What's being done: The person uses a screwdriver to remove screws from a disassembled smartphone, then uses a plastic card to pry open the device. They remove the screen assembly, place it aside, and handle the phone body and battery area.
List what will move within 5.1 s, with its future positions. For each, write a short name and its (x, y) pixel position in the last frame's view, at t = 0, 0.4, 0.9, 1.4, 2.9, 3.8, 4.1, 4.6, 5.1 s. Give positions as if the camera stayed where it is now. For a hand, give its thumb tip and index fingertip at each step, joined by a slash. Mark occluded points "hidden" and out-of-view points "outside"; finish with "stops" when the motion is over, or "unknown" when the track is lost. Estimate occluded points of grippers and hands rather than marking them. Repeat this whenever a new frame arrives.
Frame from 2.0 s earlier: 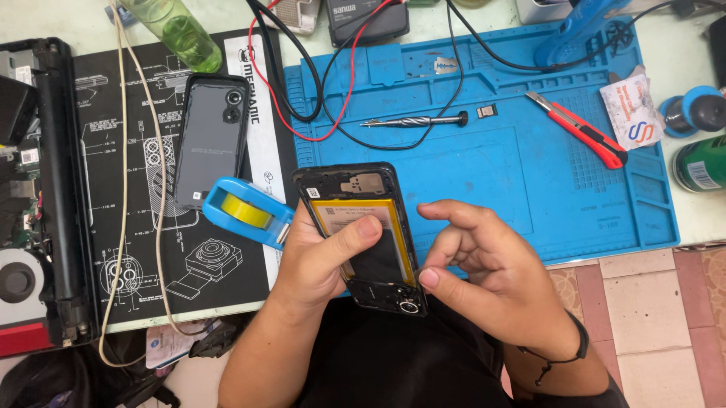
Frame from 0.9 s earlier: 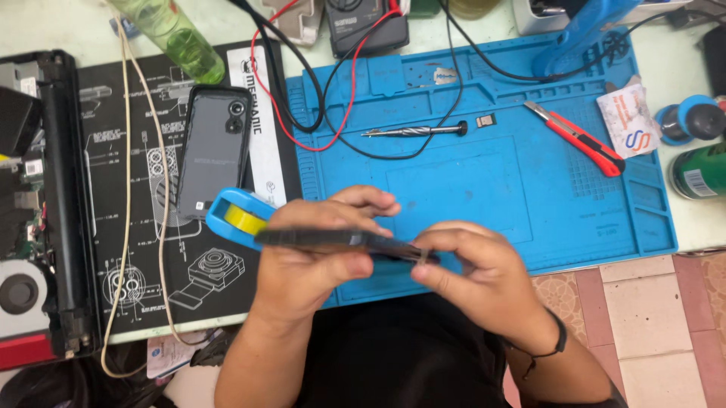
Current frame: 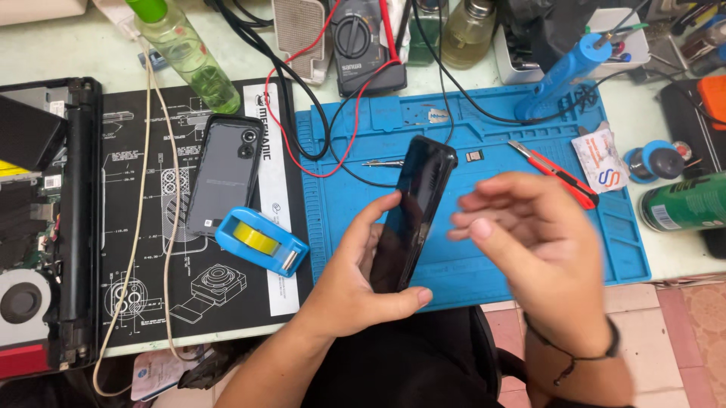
smartphone body with screen and battery: (413, 213) (412, 216) (409, 216) (407, 215) (342, 191) (370, 209) (385, 216) (360, 213) (357, 210)
left hand: (424, 302)/(398, 198) (429, 303)/(397, 205) (430, 300)/(394, 206) (433, 294)/(387, 206) (398, 243)/(357, 192) (390, 242)/(366, 198) (397, 241)/(375, 199) (395, 254)/(363, 205) (397, 259)/(365, 203)
right hand: (471, 219)/(480, 182) (442, 245)/(454, 198) (447, 249)/(464, 202) (436, 249)/(456, 207) (399, 283)/(404, 262) (407, 291)/(408, 253) (411, 282)/(415, 255) (396, 299)/(398, 250) (404, 295)/(400, 254)

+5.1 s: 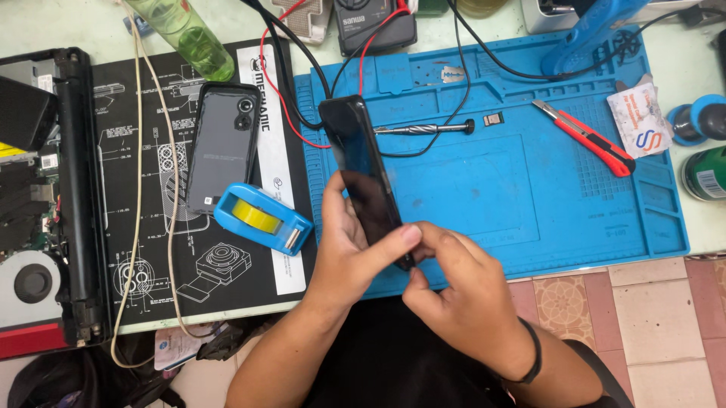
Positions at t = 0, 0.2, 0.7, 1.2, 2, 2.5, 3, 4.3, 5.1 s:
smartphone body with screen and battery: (365, 181) (373, 181) (383, 193) (405, 198) (417, 201) (423, 199) (429, 209) (448, 229) (427, 235)
left hand: (408, 233)/(373, 174) (413, 253)/(377, 173) (422, 260)/(390, 187) (435, 266)/(402, 182) (421, 265)/(390, 175) (406, 258)/(391, 166) (393, 259)/(400, 172) (396, 225)/(442, 201) (381, 231)/(416, 208)
right hand: (416, 269)/(412, 228) (417, 269)/(415, 228) (442, 233)/(450, 195) (446, 215)/(456, 186) (473, 201)/(479, 156) (497, 209)/(492, 176) (514, 235)/(500, 201) (512, 250)/(483, 218) (481, 267)/(470, 246)

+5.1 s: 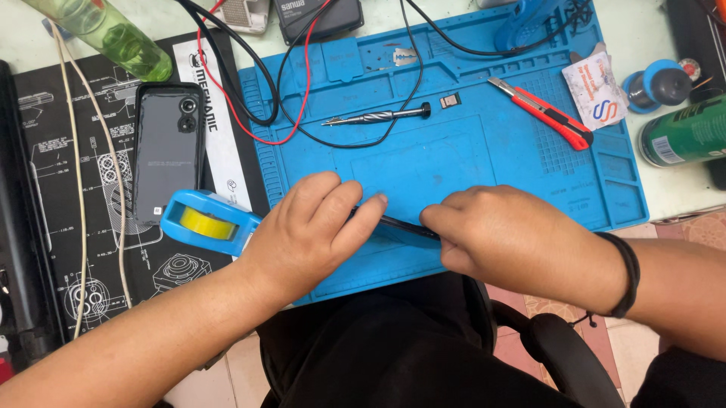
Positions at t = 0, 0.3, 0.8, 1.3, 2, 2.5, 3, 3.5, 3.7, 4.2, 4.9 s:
smartphone body with screen and battery: (395, 224) (388, 220) (386, 221) (385, 223) (382, 224) (381, 224) (383, 223) (377, 219) (370, 215) (371, 214) (379, 218)
left hand: (348, 225)/(380, 199) (352, 234)/(380, 222) (354, 240)/(374, 231) (358, 240)/(378, 235) (356, 240)/(375, 235) (356, 241)/(374, 237) (358, 241)/(378, 237) (354, 235)/(379, 235) (352, 234)/(377, 224) (352, 231)/(378, 218) (353, 239)/(381, 223)
right hand: (452, 252)/(439, 232) (447, 244)/(442, 230) (437, 241)/(411, 222) (428, 243)/(434, 231) (420, 241)/(425, 230) (418, 241)/(422, 229) (427, 237)/(419, 224) (415, 230)/(396, 213) (407, 241)/(397, 216) (409, 233)/(395, 212) (414, 234)/(386, 215)

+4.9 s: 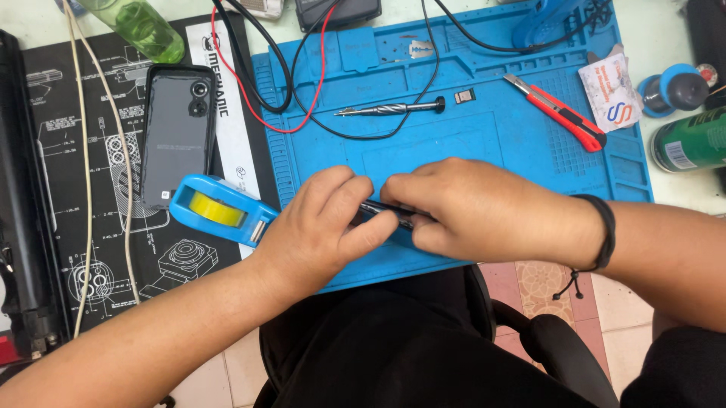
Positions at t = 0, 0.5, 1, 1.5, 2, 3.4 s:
smartphone body with screen and battery: (387, 212) (407, 181) (431, 175) (494, 209) (493, 213) (471, 209)
black phone midframe with camera rings: hidden (401, 155) (424, 162) (488, 201) (459, 193) (165, 146)
left hand: (359, 233)/(390, 217) (352, 200)/(352, 172) (396, 223)/(383, 195) (475, 297)/(462, 252) (439, 270)/(439, 250) (103, 160)/(101, 162)
right hand: (421, 229)/(394, 209) (525, 179)/(544, 152) (429, 211)/(427, 164) (500, 233)/(468, 165) (501, 233)/(460, 172) (488, 214)/(444, 189)

